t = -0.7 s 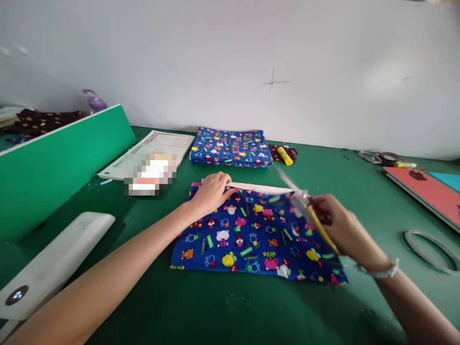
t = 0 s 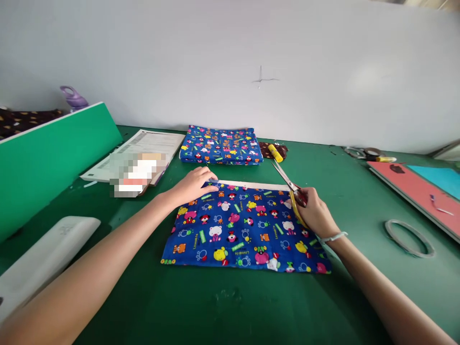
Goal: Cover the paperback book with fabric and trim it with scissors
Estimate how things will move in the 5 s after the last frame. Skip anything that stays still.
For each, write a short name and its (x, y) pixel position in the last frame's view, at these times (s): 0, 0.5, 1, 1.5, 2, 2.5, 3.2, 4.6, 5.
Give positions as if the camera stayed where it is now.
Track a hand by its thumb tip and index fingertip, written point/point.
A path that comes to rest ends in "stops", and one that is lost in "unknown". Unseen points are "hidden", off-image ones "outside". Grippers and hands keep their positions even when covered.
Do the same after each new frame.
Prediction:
scissors with red and yellow handles: (295, 190) (299, 190) (301, 187) (252, 179) (249, 179) (275, 172) (303, 184) stops
blue cartoon-print fabric piece: (243, 228) (251, 230) (239, 223) (239, 223) (239, 223) (239, 223) (239, 223) (256, 249) (245, 282)
left hand: (219, 187)/(217, 182) (264, 222)/(261, 189) outside/(327, 278) (328, 312)/(311, 257) (326, 302)/(309, 252) (311, 250)/(300, 221) (259, 201)/(252, 189) unknown
right hand: (289, 198)/(298, 193) (292, 197)/(300, 189) (299, 192)/(305, 184) (251, 184)/(255, 178) (251, 183)/(255, 178) (272, 180)/(277, 174) (295, 187)/(293, 187) (321, 250)/(326, 256) outside

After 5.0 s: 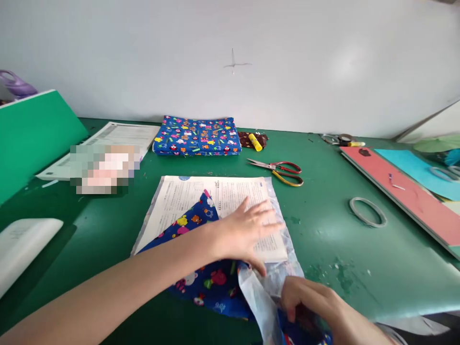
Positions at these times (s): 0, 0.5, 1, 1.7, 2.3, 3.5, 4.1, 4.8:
blue cartoon-print fabric piece: (219, 268) (218, 278) (218, 276) (220, 277) (216, 221) stops
left hand: (270, 270)/(284, 223) (266, 268)/(284, 244) (267, 268)/(283, 241) (243, 265)/(240, 248) (178, 181)/(173, 183) (223, 199)/(222, 177) (225, 201)/(220, 178) (221, 193)/(220, 179)
right hand: outside/(290, 328) outside/(259, 293) outside/(262, 298) (305, 319)/(281, 288) (273, 196)/(278, 202) (270, 190)/(276, 199) (245, 183)/(243, 177) (233, 173)/(239, 179)

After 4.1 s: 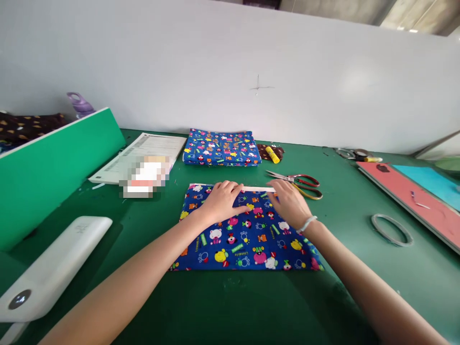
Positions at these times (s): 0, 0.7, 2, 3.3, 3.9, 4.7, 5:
left hand: (252, 209)/(245, 186) (248, 201)/(246, 187) (293, 277)/(292, 269) (291, 272)/(286, 276) (292, 275)/(287, 281) (210, 194)/(206, 193) (206, 186)/(203, 190)
right hand: (270, 192)/(267, 187) (255, 182)/(260, 188) (265, 187)/(274, 192) (264, 187)/(274, 191) (263, 187)/(271, 189) (286, 198)/(292, 197) (281, 189)/(288, 190)

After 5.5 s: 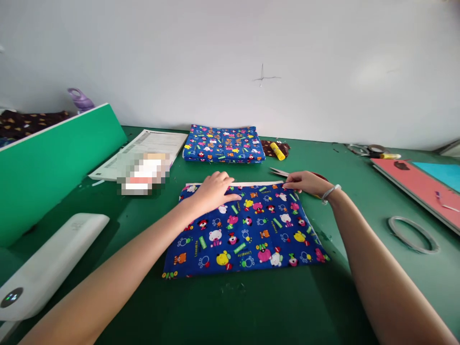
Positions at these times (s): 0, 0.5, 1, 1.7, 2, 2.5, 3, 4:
blue cartoon-print fabric piece: (242, 228) (242, 230) (247, 261) (229, 268) (222, 262) (222, 257) (222, 254) (212, 242)
paperback book: (250, 184) (249, 184) (270, 215) (287, 271) (282, 267) (279, 260) (277, 255) (264, 245)
left hand: (238, 191)/(233, 181) (235, 188)/(231, 176) (252, 212)/(261, 202) (237, 207)/(239, 191) (193, 184)/(191, 179) (198, 181)/(198, 182) (202, 186)/(195, 179) (189, 174)/(179, 164)
right hand: (282, 186)/(288, 189) (279, 178)/(277, 175) (273, 230)/(273, 222) (266, 203)/(256, 194) (269, 196)/(260, 196) (261, 188)/(257, 189) (261, 189)/(254, 182) (255, 198)/(251, 182)

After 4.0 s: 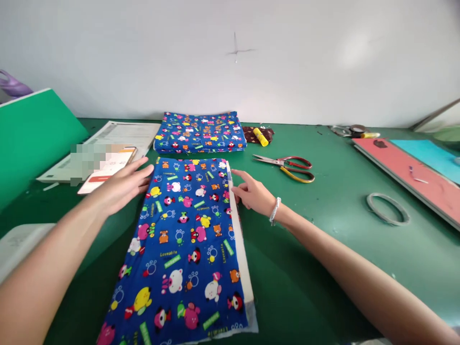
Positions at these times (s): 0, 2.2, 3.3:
blue cartoon-print fabric piece: (185, 241) (178, 248) (178, 248)
paperback book: (240, 240) (247, 279) (247, 279)
right hand: (234, 189)/(231, 173) (219, 274)/(210, 214) (226, 225)/(225, 191)

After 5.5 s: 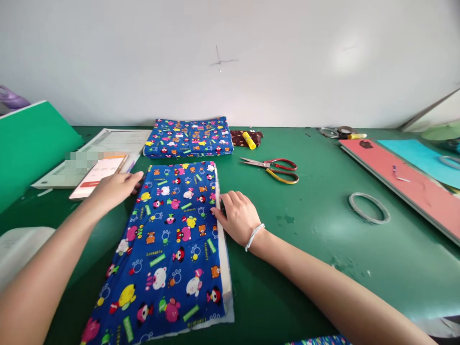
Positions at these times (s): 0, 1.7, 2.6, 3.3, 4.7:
paperback book: (223, 249) (225, 256) stops
left hand: (147, 171)/(143, 182) (142, 216)/(138, 199) (137, 235)/(137, 225) unknown
right hand: (213, 207)/(220, 204) (209, 211)/(223, 213) (204, 220)/(226, 221) (208, 220)/(226, 224) (213, 213)/(226, 225)

